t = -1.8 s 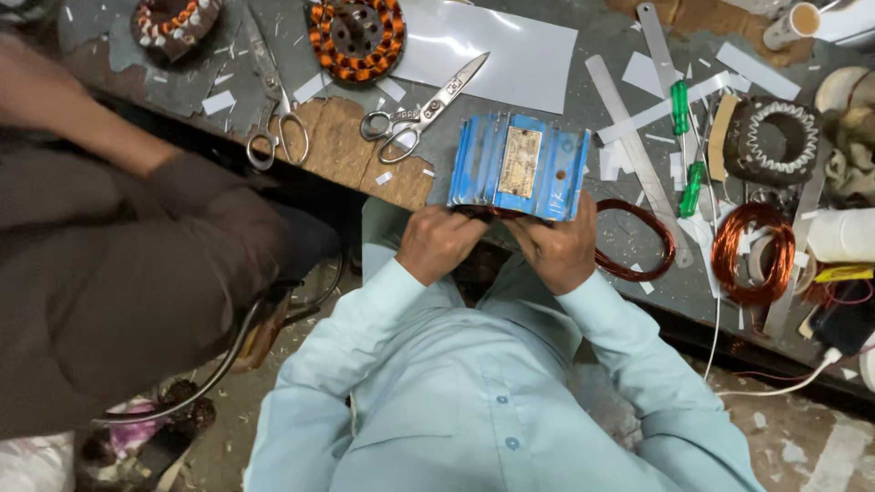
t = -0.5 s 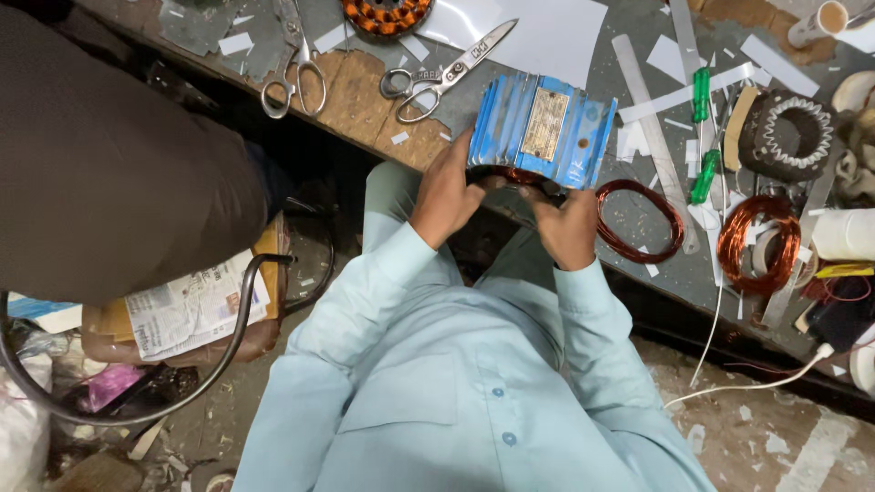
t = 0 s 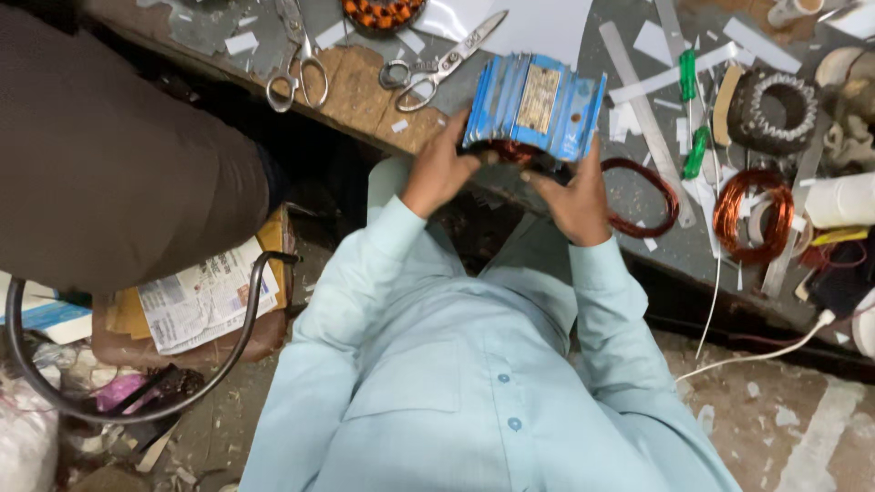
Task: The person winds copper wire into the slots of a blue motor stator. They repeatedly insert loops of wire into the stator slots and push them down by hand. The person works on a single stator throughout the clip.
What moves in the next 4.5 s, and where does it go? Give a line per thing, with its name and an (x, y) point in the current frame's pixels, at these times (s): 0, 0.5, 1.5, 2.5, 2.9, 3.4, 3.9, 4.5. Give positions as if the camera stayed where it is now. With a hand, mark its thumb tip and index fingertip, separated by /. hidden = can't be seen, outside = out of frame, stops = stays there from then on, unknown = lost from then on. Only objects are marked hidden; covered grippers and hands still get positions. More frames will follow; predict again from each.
blue finned motor stator: (535, 109) (529, 111) (509, 144) (535, 166) (529, 162) (530, 165) (523, 165) (521, 168)
left hand: (477, 159)/(472, 102) (467, 148)/(465, 97) (480, 103)/(534, 80) (514, 121)/(542, 89) (504, 129)/(533, 88) (513, 121)/(539, 101) (497, 124)/(530, 95) (495, 119)/(519, 105)
right hand: (527, 172)/(567, 114) (560, 169)/(594, 108) (582, 168)/(606, 110) (560, 157)/(584, 112) (581, 161)/(578, 122) (576, 157)/(575, 117) (572, 161)/(566, 128) (557, 167)/(569, 134)

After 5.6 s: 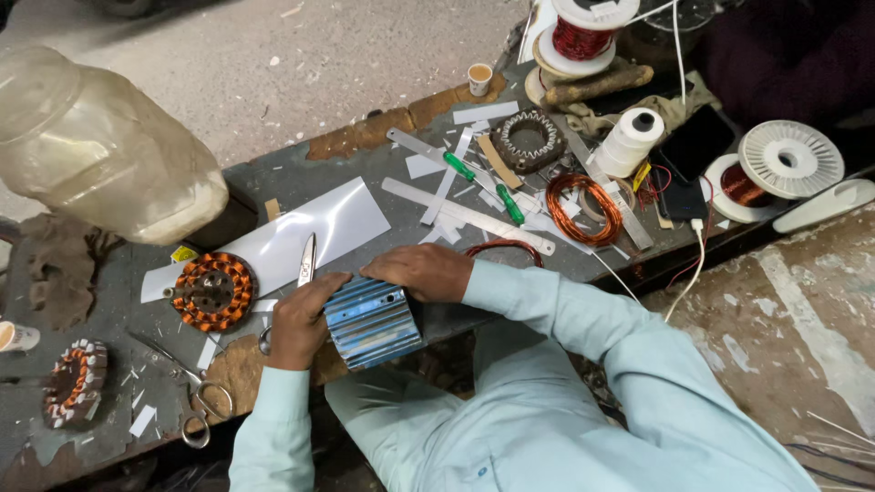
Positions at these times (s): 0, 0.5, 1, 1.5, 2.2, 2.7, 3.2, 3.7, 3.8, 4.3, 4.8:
blue finned motor stator: (372, 321) (366, 300) (376, 277) (370, 300) stops
dark copper wire coil: (505, 253) (505, 253) (505, 253) (497, 269) (519, 227) (600, 261) (588, 257) (596, 269) (587, 281) (527, 318) (509, 329)
left hand: (349, 296)/(348, 270) (411, 353)/(377, 320) (414, 301)/(402, 286) (504, 308)/(508, 288) (523, 329)/(515, 304) (485, 293)/(478, 272) (579, 331)/(556, 283) (573, 328)/(554, 284) (552, 307)/(539, 266) (485, 314)/(514, 314) (458, 323)/(487, 323)
right hand: (392, 282)/(365, 268) (501, 208)/(492, 203) (534, 245)/(524, 230) (546, 262)/(536, 251) (560, 223)/(539, 213) (640, 225)/(618, 221) (617, 227)/(604, 222) (622, 237)/(608, 230) (611, 248)/(597, 242) (545, 313)/(531, 287) (549, 315)/(533, 316)

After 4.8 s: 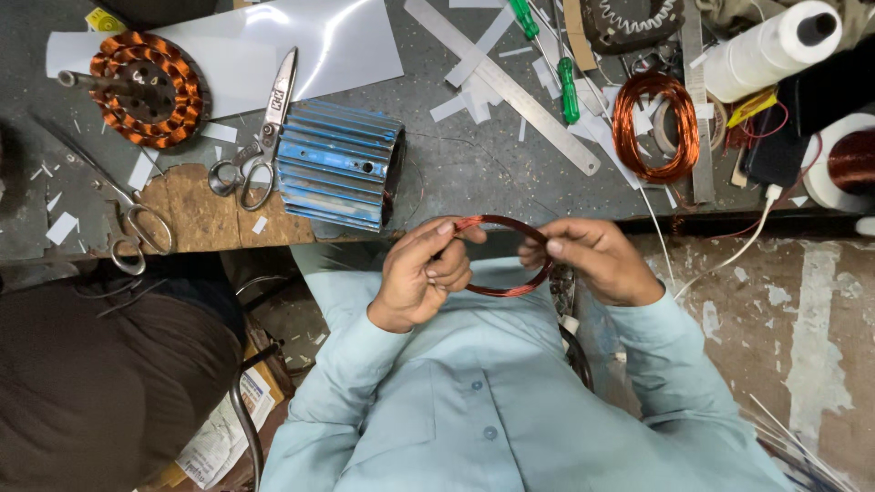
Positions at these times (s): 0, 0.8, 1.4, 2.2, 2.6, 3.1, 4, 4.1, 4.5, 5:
dark copper wire coil: (500, 256) (491, 256) (513, 279) (518, 302) (517, 307) (516, 295) (505, 352) (502, 360) (511, 369) (515, 347)
left hand: (443, 226)/(478, 238) (432, 225)/(464, 233) (461, 234)/(485, 250) (461, 240)/(483, 264) (459, 242)/(480, 266) (463, 249)/(482, 269) (443, 386)/(413, 349) (441, 397)/(412, 357) (452, 380)/(426, 351) (449, 348)/(435, 326)
right hand: (552, 248)/(533, 241) (599, 260)/(585, 250) (547, 312)/(529, 278) (568, 351)/(568, 305) (572, 349)/(568, 307) (568, 323)/(562, 295) (572, 377)/(586, 343) (572, 391)/(588, 350) (588, 403)/(621, 371) (590, 394)/(620, 359)

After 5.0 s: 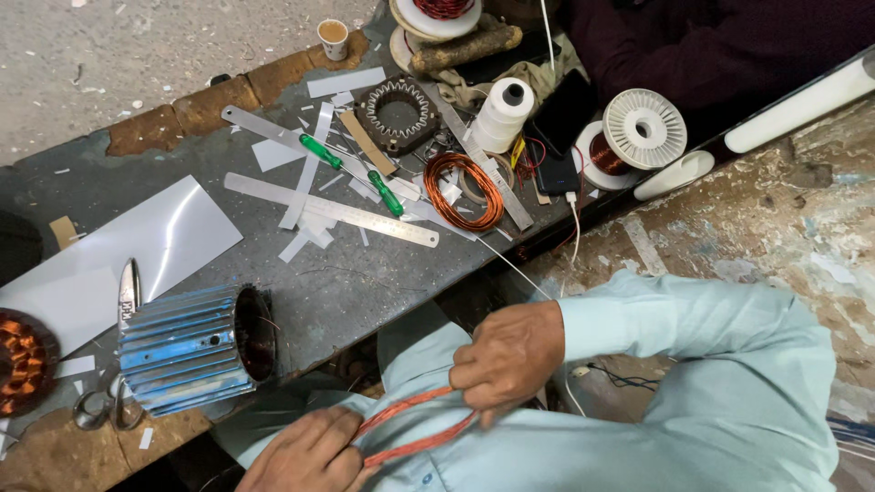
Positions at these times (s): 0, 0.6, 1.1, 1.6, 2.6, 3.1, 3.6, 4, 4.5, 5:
dark copper wire coil: (414, 425) (401, 405) (375, 408) (411, 399) (392, 373) (391, 398) (469, 320) (337, 232) (225, 201) (177, 243)
left hand: (370, 465)/(346, 452) (430, 428)/(428, 407) (436, 429)/(428, 404) (403, 433)/(375, 409) (357, 425)/(334, 400) (321, 457)/(309, 441) (357, 431)/(398, 372) (243, 255)/(274, 217) (187, 220)/(188, 199) (109, 278)/(52, 238)
right hand: (489, 427)/(493, 381) (478, 421)/(486, 378) (457, 419)/(466, 384) (454, 407)/(470, 374) (457, 372)/(461, 344) (465, 378)/(462, 355) (514, 318)/(500, 301) (413, 239)/(424, 226) (203, 256)/(204, 220) (222, 258)/(216, 245)

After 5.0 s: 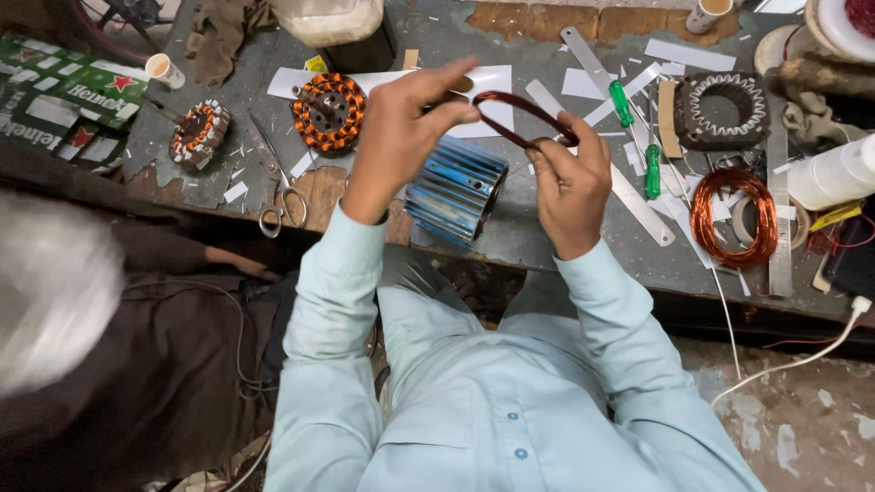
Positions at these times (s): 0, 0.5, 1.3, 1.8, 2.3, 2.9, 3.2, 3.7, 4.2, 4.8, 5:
blue finned motor stator: (455, 190) (455, 190) (456, 198) (451, 205) (446, 211) (442, 219) (435, 224) (422, 224) (422, 223) (430, 217) (435, 216)
dark copper wire coil: (524, 120) (510, 135) (510, 226) (516, 204) (507, 217) (517, 222) (516, 225) (511, 226) (510, 227) (501, 224) (502, 223)
left hand: (476, 117)/(471, 68) (499, 148)/(502, 142) (463, 262)/(422, 184) (466, 262)/(422, 193) (400, 221)/(415, 215) (420, 222)/(420, 208) (411, 218)/(409, 206) (395, 216)/(396, 204) (406, 218)/(408, 207) (413, 218)/(416, 207) (414, 219)/(419, 209)
right hand: (532, 153)/(537, 141) (516, 171)/(519, 155) (552, 228)/(553, 222) (529, 229)/(541, 223) (511, 241)/(513, 234) (512, 242)/(513, 226) (521, 239)/(518, 223) (528, 238)/(525, 224) (523, 233)/(525, 224) (514, 236)/(514, 229) (515, 238)/(510, 226)

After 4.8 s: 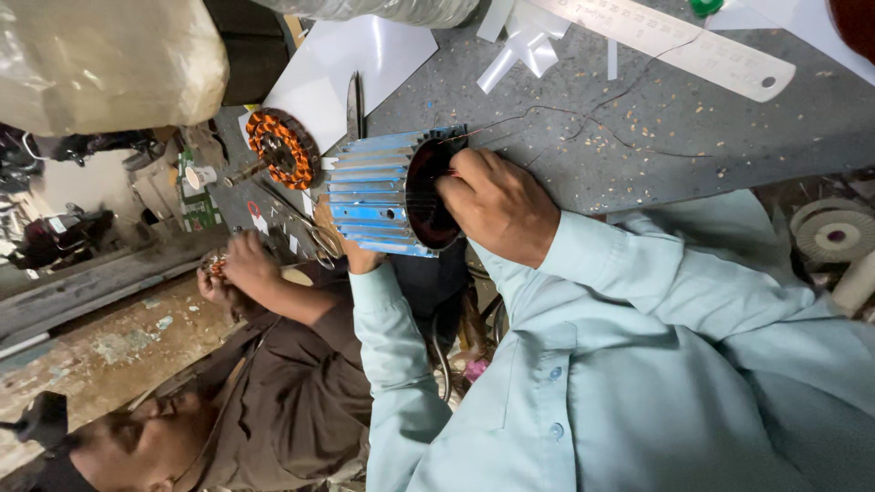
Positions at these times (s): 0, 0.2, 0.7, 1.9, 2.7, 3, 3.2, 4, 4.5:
blue finned motor stator: (394, 193) (394, 192) (388, 207) (372, 238) (368, 231) (354, 226) (354, 226) (354, 226) (405, 185)
dark copper wire coil: (444, 178) (442, 179) (422, 208) stops
white insulation paper strip: hidden hidden hidden hidden hidden (382, 226) (379, 234) (410, 211) hidden
white insulation paper strip: (533, 49) (533, 49) (533, 49) (555, 125) (563, 115) stops
left hand: (390, 192)/(387, 178) (389, 196)/(388, 182) (328, 238)/(318, 220) (345, 221)/(312, 191) (375, 243)/(348, 212) (371, 251)/(351, 226) (366, 241)/(355, 204) (322, 231)/(324, 226) (379, 198)/(364, 169)
right hand: (454, 197)/(449, 188) (457, 197)/(441, 189) (496, 259)/(495, 244) (548, 222)/(557, 137) (515, 205)/(509, 180) (411, 219)/(402, 193) (389, 256)/(370, 225) (433, 225)/(435, 215) (440, 214)/(429, 203)

